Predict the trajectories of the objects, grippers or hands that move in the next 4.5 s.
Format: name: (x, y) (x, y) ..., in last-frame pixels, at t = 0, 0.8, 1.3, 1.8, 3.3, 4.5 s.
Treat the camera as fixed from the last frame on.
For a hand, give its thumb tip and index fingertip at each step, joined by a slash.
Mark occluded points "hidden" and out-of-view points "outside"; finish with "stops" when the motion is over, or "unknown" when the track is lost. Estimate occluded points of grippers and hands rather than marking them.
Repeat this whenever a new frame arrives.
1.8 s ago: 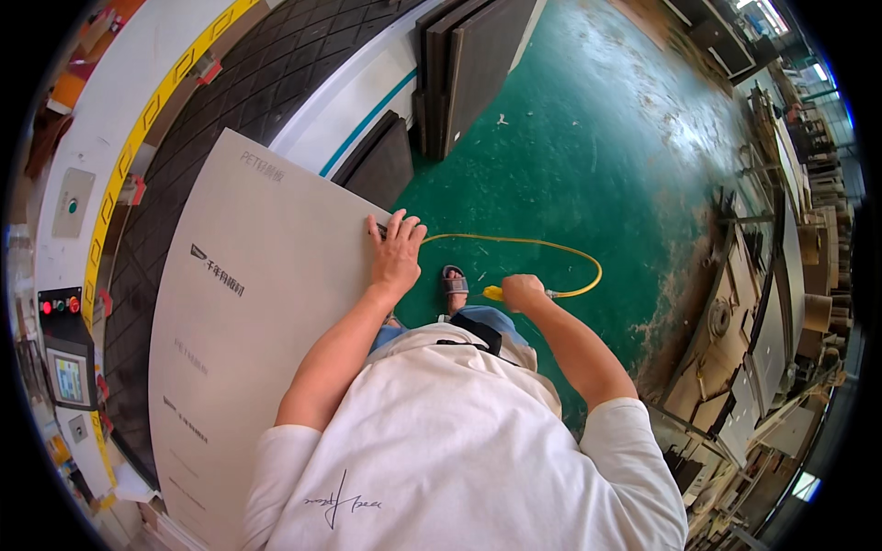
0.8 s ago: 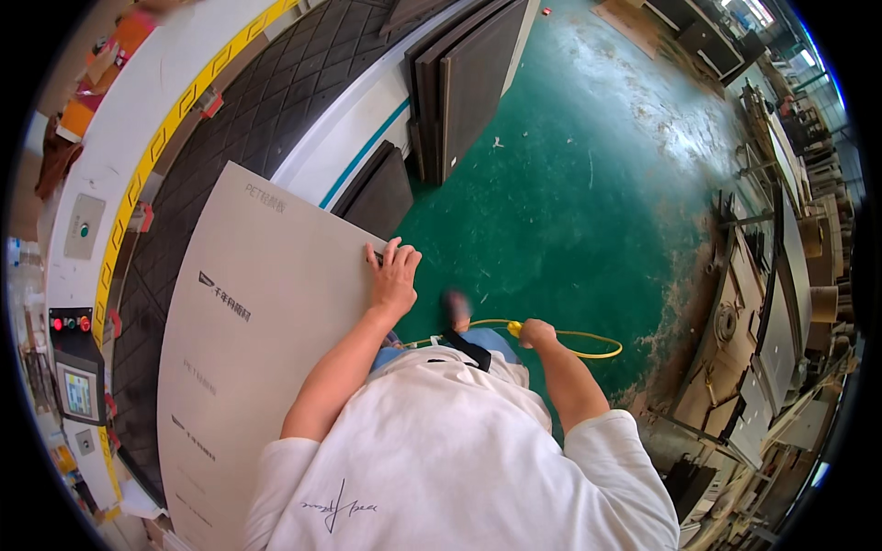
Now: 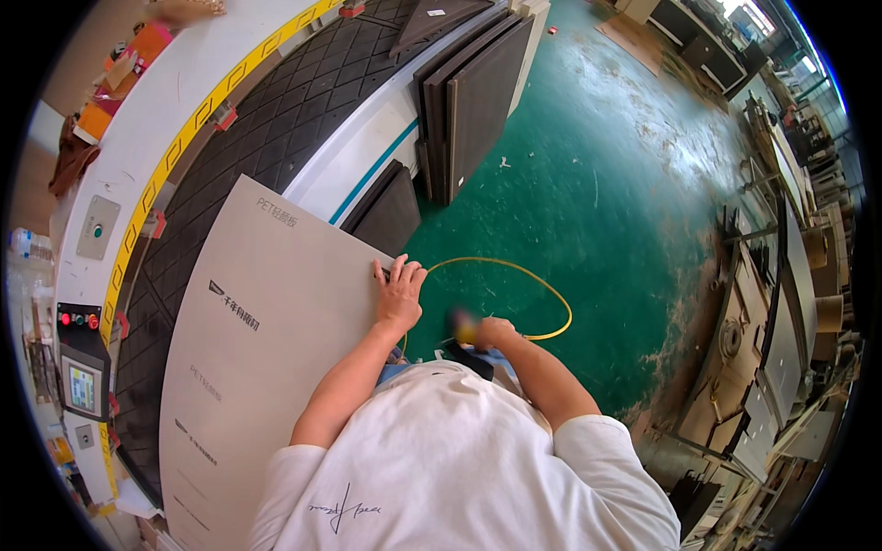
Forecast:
yellow air blow gun with hose: (469, 335) (506, 339) (463, 337) (472, 336) (510, 324) (508, 321)
right hand: (480, 350)/(477, 320) (512, 342)/(515, 341) (480, 351)/(474, 325) (482, 348)/(488, 339) (501, 341)/(502, 341) (498, 339)/(502, 338)

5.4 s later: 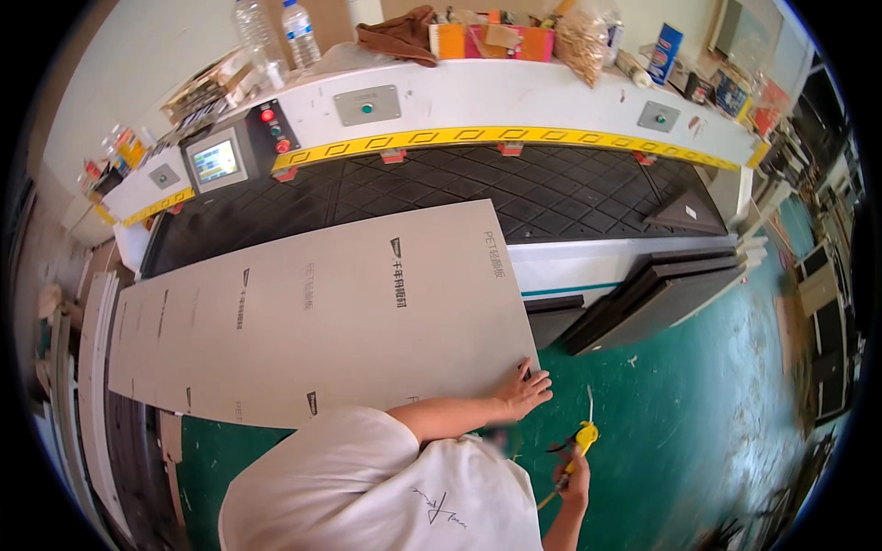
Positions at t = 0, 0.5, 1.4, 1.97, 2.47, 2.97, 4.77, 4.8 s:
yellow air blow gun with hose: (586, 437) (504, 366) (592, 383) (506, 383) (502, 379) (498, 381) stops
left hand: (535, 402)/(545, 393) (518, 372)/(536, 364) (547, 413)/(557, 405) (548, 404)/(553, 396) (551, 402)/(558, 394) (551, 402)/(554, 395) stops
right hand: (583, 446)/(567, 442) (506, 382)/(507, 377) (577, 388)/(567, 388) (500, 399)/(493, 389) (495, 394)/(488, 396) (499, 396)/(491, 396) (496, 399)/(492, 389) (496, 399)/(491, 389)

